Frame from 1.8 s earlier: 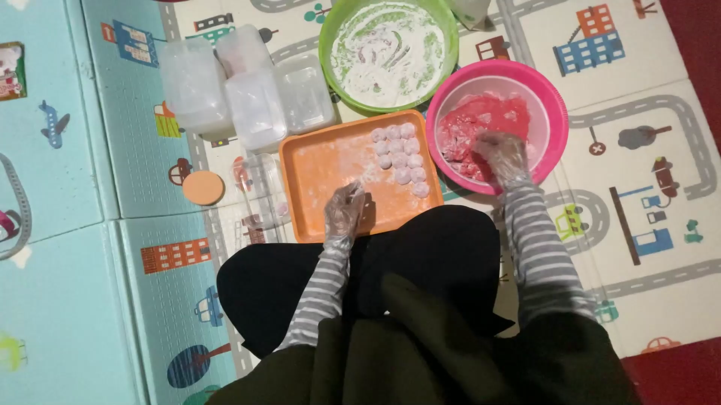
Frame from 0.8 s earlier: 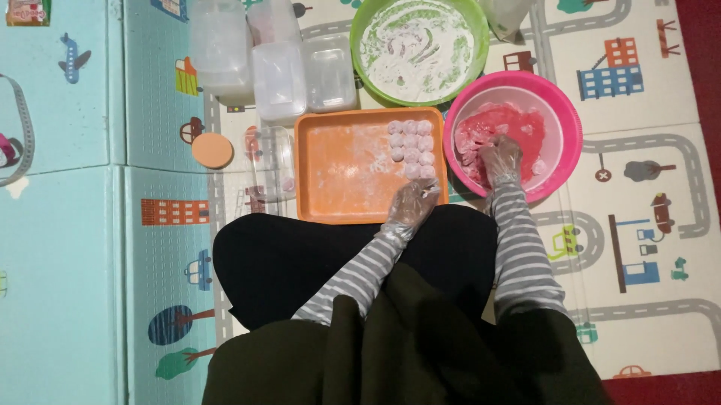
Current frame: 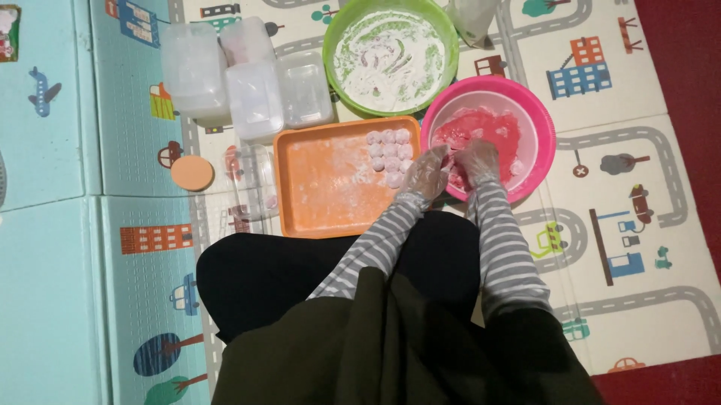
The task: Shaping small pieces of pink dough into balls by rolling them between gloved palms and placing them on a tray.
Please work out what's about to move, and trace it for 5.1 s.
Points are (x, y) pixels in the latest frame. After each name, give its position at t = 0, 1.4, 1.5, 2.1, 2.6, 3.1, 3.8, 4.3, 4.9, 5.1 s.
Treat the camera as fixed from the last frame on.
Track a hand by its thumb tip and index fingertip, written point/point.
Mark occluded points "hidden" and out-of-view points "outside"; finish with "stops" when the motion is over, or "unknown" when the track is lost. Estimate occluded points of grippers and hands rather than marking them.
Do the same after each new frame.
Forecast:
piece of pink dough: hidden hidden hidden (473, 171) (471, 170) (485, 167) (486, 166) (492, 165) (473, 179) (456, 181)
left hand: (447, 168)/(445, 146) (457, 157)/(447, 142) (456, 160)/(445, 146) (466, 165)/(466, 150) (461, 162)/(466, 157) (478, 167)/(474, 148) (475, 158)/(476, 152) (484, 173)/(486, 157) (468, 170)/(471, 166) (443, 168)/(445, 160)
right hand: (450, 162)/(460, 162) (453, 162)/(457, 171) (449, 165)/(456, 171) (476, 165)/(471, 166) (479, 160)/(485, 154) (488, 158)/(495, 157) (502, 163)/(503, 158) (500, 173)/(508, 163) (457, 186)/(471, 160) (448, 185)/(462, 170)

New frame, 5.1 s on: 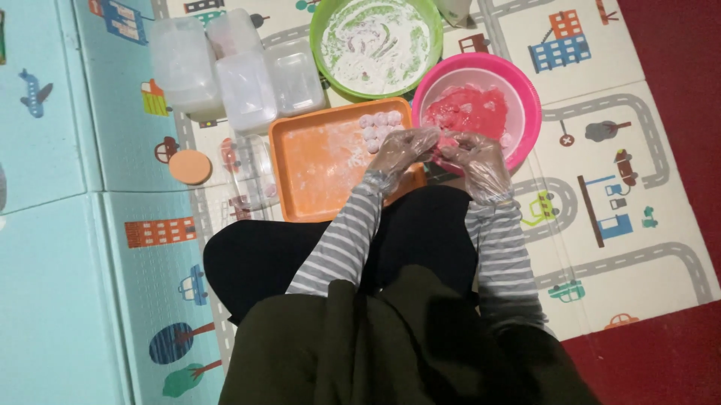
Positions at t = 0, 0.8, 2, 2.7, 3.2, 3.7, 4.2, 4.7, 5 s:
piece of pink dough: (446, 145) (353, 175) (352, 182) (356, 172) (345, 181) (348, 185) (367, 176) (353, 181) (354, 180)
left hand: (433, 133)/(434, 127) (346, 171)/(341, 162) (336, 184)/(333, 177) (350, 179)/(345, 172) (349, 184)/(345, 171) (355, 189)/(344, 180) (360, 184)/(353, 172) (355, 181)/(346, 173) (351, 178)/(346, 171)
right hand: (439, 148)/(452, 134) (355, 179)/(356, 166) (363, 178)/(369, 162) (362, 177)/(364, 154) (347, 186)/(356, 162) (356, 186)/(360, 172) (389, 169)/(396, 162) (463, 137)/(460, 129) (449, 143)/(451, 133)

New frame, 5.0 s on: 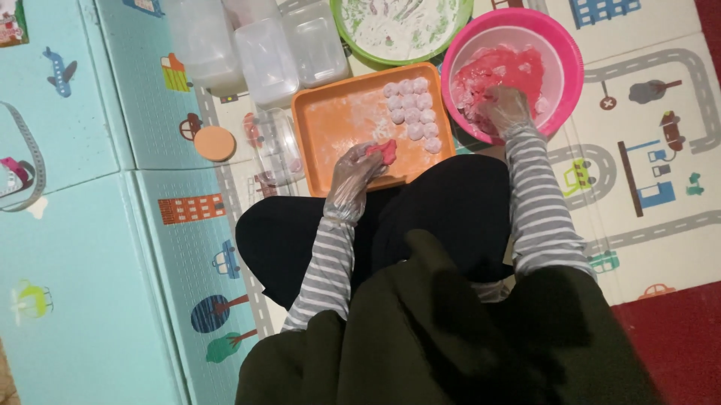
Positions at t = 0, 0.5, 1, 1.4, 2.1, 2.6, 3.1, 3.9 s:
piece of pink dough: (384, 152) (381, 150) (385, 146) (371, 150) (376, 154) (379, 149) (365, 153) (373, 159)
left hand: (382, 150)/(375, 143) (375, 148)/(371, 142) (374, 145)/(374, 139) (373, 148)/(370, 143) (359, 157)/(357, 154) (366, 155)/(365, 152) (379, 155)/(375, 148) (372, 161)/(367, 148)
right hand: (481, 110)/(483, 98) (485, 106)/(485, 100) (423, 120)/(425, 105) (365, 163)/(367, 136) (389, 150)/(395, 131) (393, 142)/(401, 127) (375, 163)/(371, 143) (369, 159)/(376, 139)

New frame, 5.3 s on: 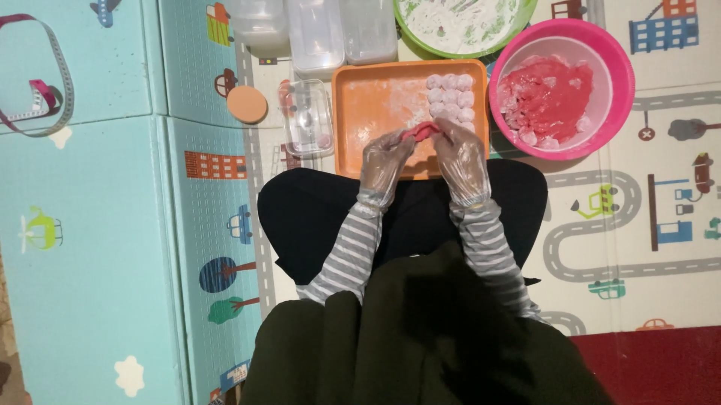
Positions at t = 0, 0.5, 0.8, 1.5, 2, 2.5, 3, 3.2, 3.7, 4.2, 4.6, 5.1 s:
left hand: (415, 136)/(408, 132) (412, 130)/(408, 122) (412, 127)/(408, 123) (405, 128)/(400, 124) (398, 123)/(395, 125) (409, 123)/(413, 123) (421, 124)/(417, 114) (410, 125)/(410, 117) (412, 128)/(409, 120) (405, 123)/(399, 120) (405, 124)/(399, 122) (420, 128)/(422, 128)
right hand: (433, 134)/(434, 117) (420, 134)/(430, 112) (410, 130)/(419, 116) (432, 118)/(441, 107) (445, 114)/(451, 105) (438, 115)/(442, 106) (429, 138)/(425, 103) (430, 129)/(443, 102) (422, 127)/(432, 109) (449, 120)/(455, 107) (452, 120)/(457, 106) (432, 132)/(428, 109)

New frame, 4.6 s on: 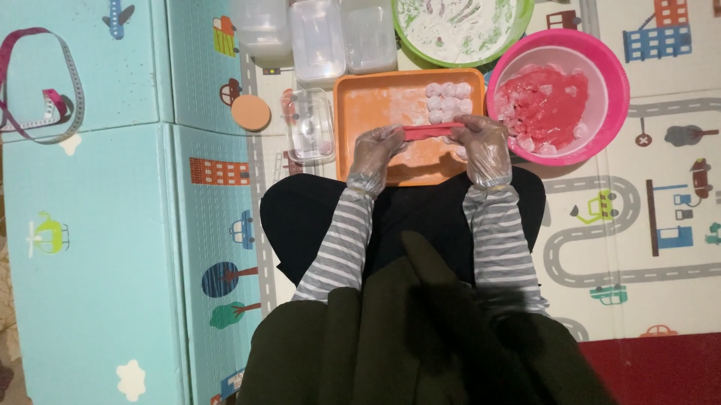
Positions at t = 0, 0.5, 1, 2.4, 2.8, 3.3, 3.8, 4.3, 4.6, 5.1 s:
left hand: (405, 130)/(399, 128) (419, 133)/(421, 133) (417, 133)/(413, 124) (407, 137)/(400, 132) (419, 133)/(419, 141) (412, 131)/(412, 129) (418, 143)/(413, 133) (411, 139)/(405, 129) (406, 138)/(399, 128) (418, 138)/(408, 129)
right hand: (451, 126)/(455, 112) (430, 138)/(427, 115) (420, 134)/(432, 112) (453, 131)/(453, 116) (432, 133)/(429, 124) (426, 141)/(436, 116) (415, 143)/(423, 128) (440, 135)/(444, 119) (450, 132)/(456, 115) (440, 136)/(441, 120)

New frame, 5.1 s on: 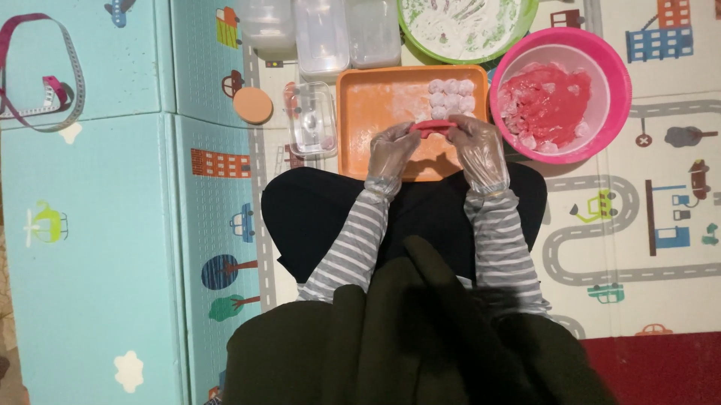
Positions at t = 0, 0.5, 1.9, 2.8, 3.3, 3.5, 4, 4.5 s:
piece of pink dough: (434, 126) (420, 130) (428, 132) (421, 138) (427, 139) (426, 137) (428, 136) (433, 137)
left hand: (421, 133)/(412, 125) (415, 131)/(408, 123) (405, 132)/(397, 127) (421, 133)/(414, 128) (422, 135)/(416, 132) (420, 139)/(416, 135) (418, 139)/(414, 133) (413, 138)/(409, 134)
right hand: (444, 132)/(446, 116) (436, 137)/(439, 110) (450, 126)/(456, 113) (422, 141)/(439, 116) (426, 134)/(432, 123) (413, 147)/(426, 126) (433, 139)/(441, 123) (451, 138)/(455, 121)

